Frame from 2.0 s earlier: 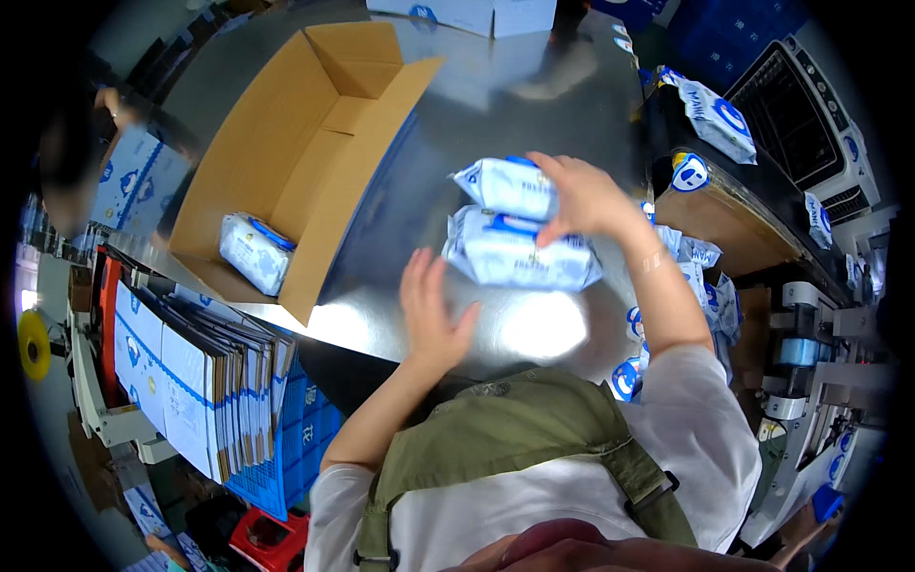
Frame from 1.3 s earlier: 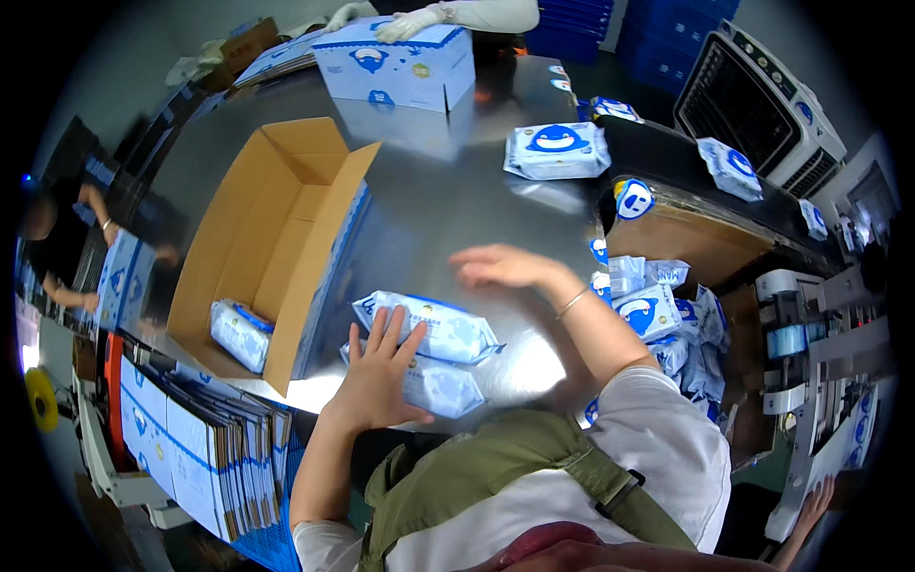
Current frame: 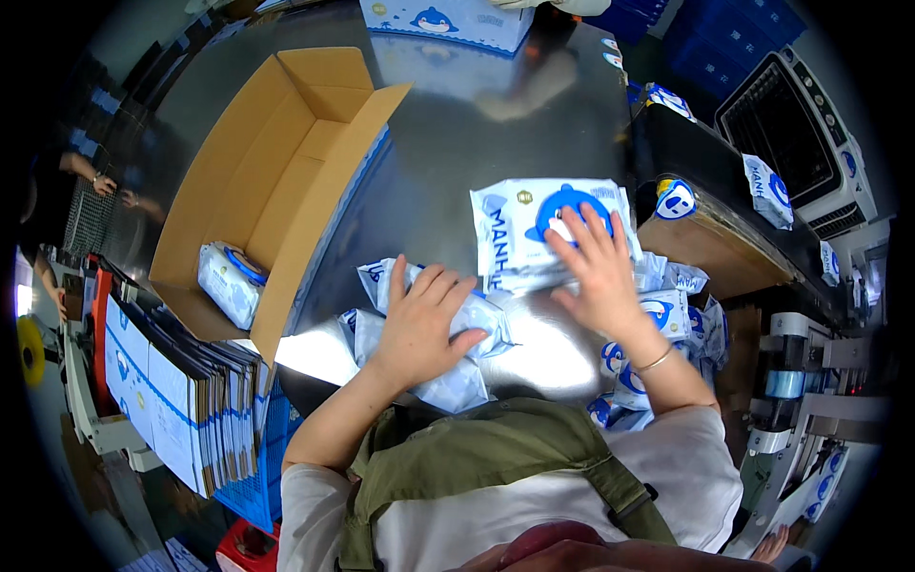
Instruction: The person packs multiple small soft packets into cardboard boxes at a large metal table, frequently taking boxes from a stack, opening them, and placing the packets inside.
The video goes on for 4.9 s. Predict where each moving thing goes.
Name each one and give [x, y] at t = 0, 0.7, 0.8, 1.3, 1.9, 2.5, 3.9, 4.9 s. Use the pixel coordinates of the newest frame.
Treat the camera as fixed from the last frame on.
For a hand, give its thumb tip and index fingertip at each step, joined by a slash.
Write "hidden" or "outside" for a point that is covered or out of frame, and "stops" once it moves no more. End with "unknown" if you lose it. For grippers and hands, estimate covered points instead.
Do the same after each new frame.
blue printed cardboard box: [272, 200] [272, 200] [272, 200] [272, 200] [295, 253] [200, 249] [92, 225] [92, 225]
blue printed cardboard box: [149, 398] [149, 398] [149, 398] [149, 398] [149, 398] [148, 391] [295, 256] [344, 239]
bunch of blue-white wipe packets: [426, 332] [444, 287] [442, 292] [242, 111] [315, 230] [222, 206] hidden hidden
blue-white wipe packet: [232, 283] [232, 283] [232, 283] [232, 283] [224, 292] [166, 221] hidden hidden
left hand: [482, 335]/[469, 282] [410, 375]/[410, 359] [415, 374]/[408, 355] [171, 252]/[161, 230] [301, 369]/[276, 311] [172, 433]/[165, 458] [147, 345]/[117, 283] [306, 345]/[321, 320]
right hand: [566, 273]/[548, 228] [489, 201]/[474, 186] [516, 217]/[494, 197] outside [469, 260]/[454, 220] [307, 283]/[315, 211] [421, 266]/[446, 242] [513, 330]/[467, 224]

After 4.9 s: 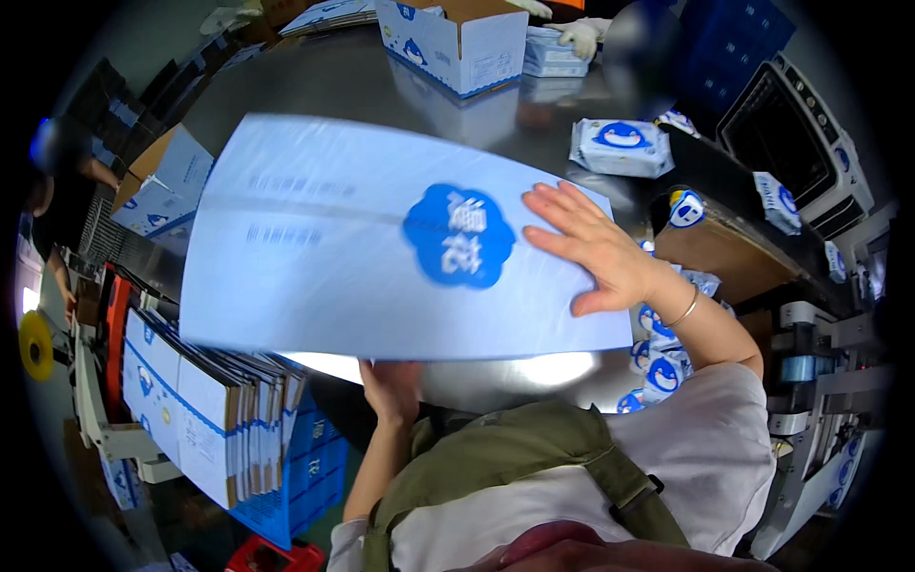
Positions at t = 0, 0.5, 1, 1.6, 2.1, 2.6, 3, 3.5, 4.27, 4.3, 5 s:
blue printed cardboard box: [400, 243] [380, 236] [386, 265] [350, 218] [356, 227] [354, 225] [371, 218] [376, 211] [333, 209] stops
blue-white wipe packet: hidden hidden [794, 222] [794, 222] [794, 222] [605, 142] [523, 183] [275, 331] [278, 286] stops
bunch of blue-white wipe packets: hidden hidden hidden hidden hidden hidden hidden [618, 152] [618, 152] [618, 152] [598, 137]
left hand: [349, 349]/[364, 327] [401, 238]/[383, 220] [261, 289]/[245, 288] [250, 249]/[237, 249] [239, 253]/[229, 251] [241, 249]/[227, 250] [248, 247]/[230, 250] [252, 237]/[237, 238] [507, 307]/[489, 266] [505, 305]/[487, 265] [500, 298]/[484, 267]
right hand: [569, 316]/[529, 225] [450, 327]/[434, 317] [484, 277]/[462, 261] [422, 246]/[398, 211] [490, 253]/[493, 222] [613, 159]/[609, 124] [555, 194]/[567, 156] [349, 301]/[329, 278] [535, 248]/[547, 217] [535, 249]/[548, 218] [616, 144]/[602, 99]

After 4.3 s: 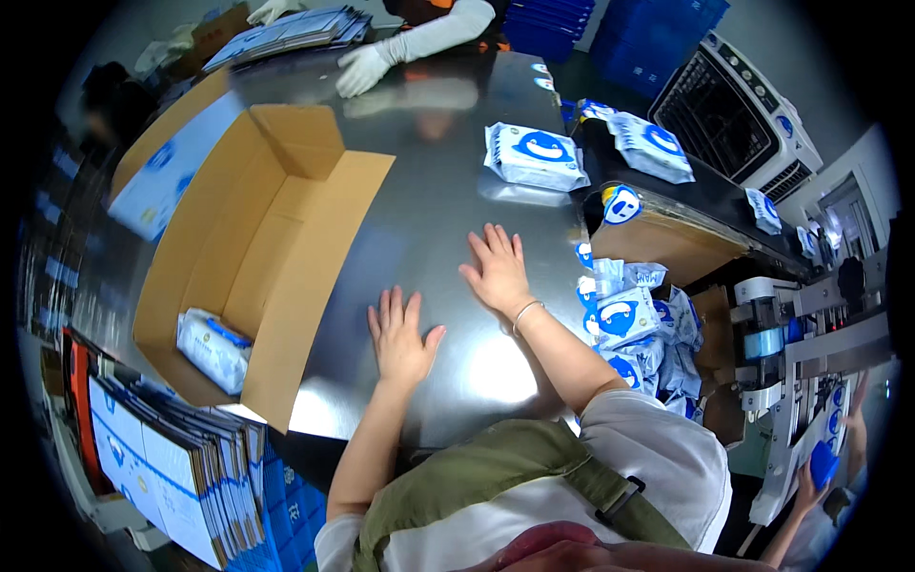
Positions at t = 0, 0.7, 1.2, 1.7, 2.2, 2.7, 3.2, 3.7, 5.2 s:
blue printed cardboard box: [257, 265] [257, 265] [257, 265] [257, 265] [257, 265] [257, 265] [257, 265] [257, 265] [304, 284]
blue-white wipe packet: [214, 349] [214, 349] [214, 349] [214, 349] [214, 349] [214, 349] [214, 349] [214, 349] [178, 334]
bunch of blue-white wipe packets: [535, 156] [515, 143] [454, 350] [462, 315] [462, 331] [438, 363] [421, 380] [437, 325] [326, 273]
left hand: [441, 333]/[415, 296] [435, 326]/[414, 298] [456, 406]/[409, 369] [424, 310]/[386, 299] [499, 309]/[476, 286] [475, 347]/[450, 317] [474, 379]/[450, 341] [387, 435]/[386, 421] [212, 368]/[174, 346]
right hand: [465, 269]/[473, 235] [538, 146]/[518, 101] [506, 351]/[479, 295] [459, 266]/[449, 266] [578, 201]/[583, 170] [595, 142]/[587, 97] [502, 258]/[491, 199] [469, 237]/[450, 211] [475, 388]/[480, 311]

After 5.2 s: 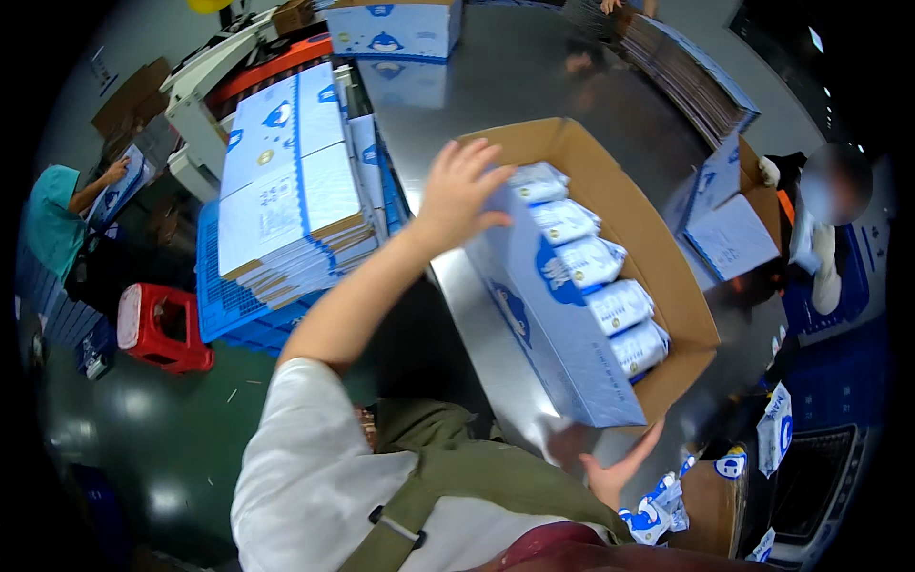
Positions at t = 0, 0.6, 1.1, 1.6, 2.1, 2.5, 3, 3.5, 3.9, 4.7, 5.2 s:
blue printed cardboard box: [589, 272] [517, 76] [536, 38] stops
blue printed cardboard box: [286, 172] [286, 172] [286, 172] [286, 172] [286, 172] [286, 172] [290, 181] [291, 158] [320, 70] [621, 354] [602, 322]
bunch of blue-white wipe packets: [603, 286] hidden hidden hidden hidden hidden hidden [529, 13] [529, 13] hidden hidden
stool with brown woven cushion: [367, 426] [355, 448] [359, 453] [350, 454] [273, 454] [248, 423] [248, 423] [248, 423] hidden hidden hidden
left hand: [500, 222]/[508, 175] [373, 443]/[334, 414] [380, 462]/[334, 422] [362, 466]/[355, 436] [284, 471]/[283, 455] [246, 391]/[245, 378] [270, 238]/[245, 210] [257, 244]/[241, 224] [225, 176]/[222, 137] [504, 237]/[593, 250] [556, 233]/[567, 184]
right hand: [583, 454]/[645, 425] [546, 192]/[566, 167] [474, 315]/[471, 268] [469, 328]/[475, 283] [474, 330]/[481, 285] [490, 321]/[499, 279] [489, 322]/[503, 281] [348, 190]/[383, 176] [492, 104]/[477, 103] [591, 428]/[598, 429] [606, 401]/[665, 365]

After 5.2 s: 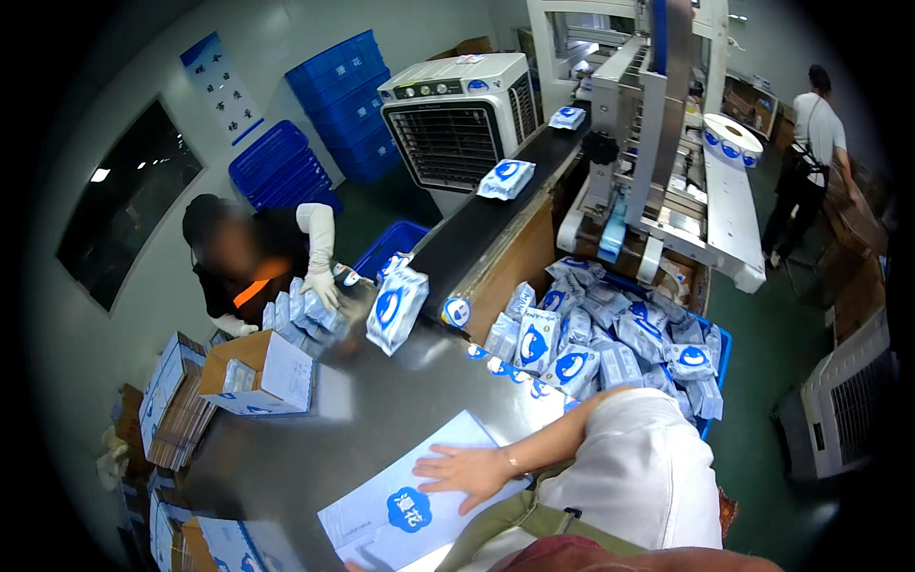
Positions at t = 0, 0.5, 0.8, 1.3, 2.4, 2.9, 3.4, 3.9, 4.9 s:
blue printed cardboard box: [415, 500] [380, 451] [414, 513] [396, 531] [353, 539] [346, 535] [343, 548] [319, 556] [319, 556]
blue-white wipe packet: hidden [473, 226] [473, 226] [473, 226] [416, 410] [300, 496] outside stops
bunch of blue-white wipe packets: [396, 309] [396, 309] [396, 309] [396, 309] [396, 309] [396, 309] [396, 309] [446, 445] [462, 447]
left hand: [378, 545]/[341, 549] [390, 528]/[367, 512] [457, 525]/[453, 516] outside outside outside outside [416, 470]/[395, 437] [457, 494]/[441, 481]
right hand: [461, 509]/[418, 483] [464, 449]/[451, 427] [433, 492]/[436, 465] [439, 522]/[432, 519] [438, 417]/[398, 401] [326, 484]/[304, 466] [375, 533]/[343, 532] [404, 326]/[366, 314] [439, 441]/[408, 419]

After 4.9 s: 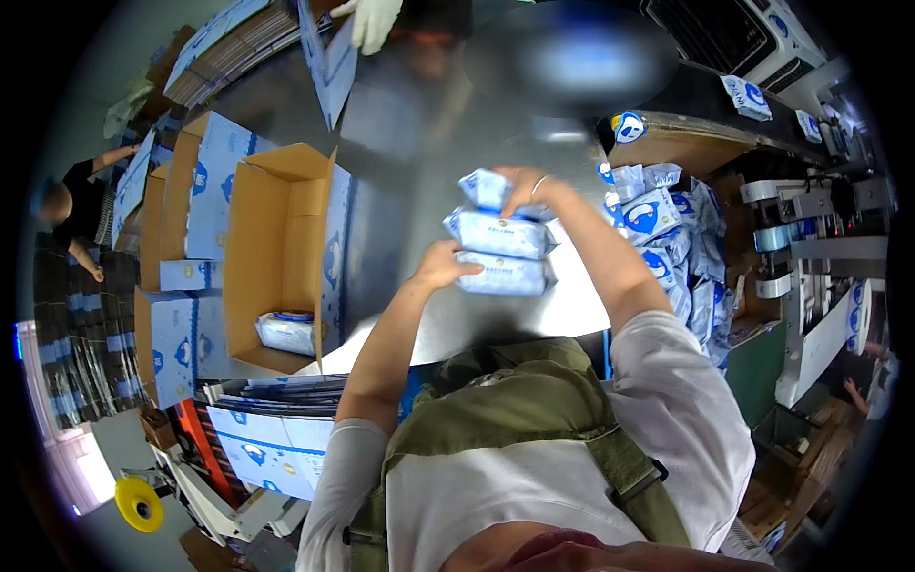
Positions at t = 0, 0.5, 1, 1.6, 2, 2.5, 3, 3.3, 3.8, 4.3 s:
blue printed cardboard box: [286, 257] [286, 257] [286, 257] [286, 257] [287, 258] [330, 315] [205, 326] [189, 325] stops
blue printed cardboard box: [269, 450] [269, 450] [269, 450] [269, 450] [269, 450] [269, 450] [279, 460] [294, 446] [259, 407] [327, 253]
blue-white wipe packet: [286, 333] [286, 333] [286, 333] [286, 333] [296, 324] [274, 347] [182, 358] [170, 355] hidden hidden
bunch of blue-white wipe packets: [500, 236] [495, 252] [494, 242] [269, 218] [281, 245] [323, 315] [209, 327] [185, 331] stops
left hand: [476, 283]/[468, 256] [494, 295]/[490, 299] [487, 306]/[485, 299] [262, 313]/[251, 289] [357, 319]/[314, 305] [360, 310]/[335, 279] [296, 459]/[282, 468] [343, 481]/[353, 490] [370, 477]/[359, 449] [330, 412]/[307, 400]
right hand: [505, 219]/[489, 173] [550, 113]/[528, 73] [534, 186]/[518, 179] [305, 121]/[289, 80] [289, 152]/[291, 137] [475, 256]/[460, 241] [258, 283]/[255, 279] [317, 407]/[326, 386] [287, 246]/[293, 270] [367, 206]/[386, 201]

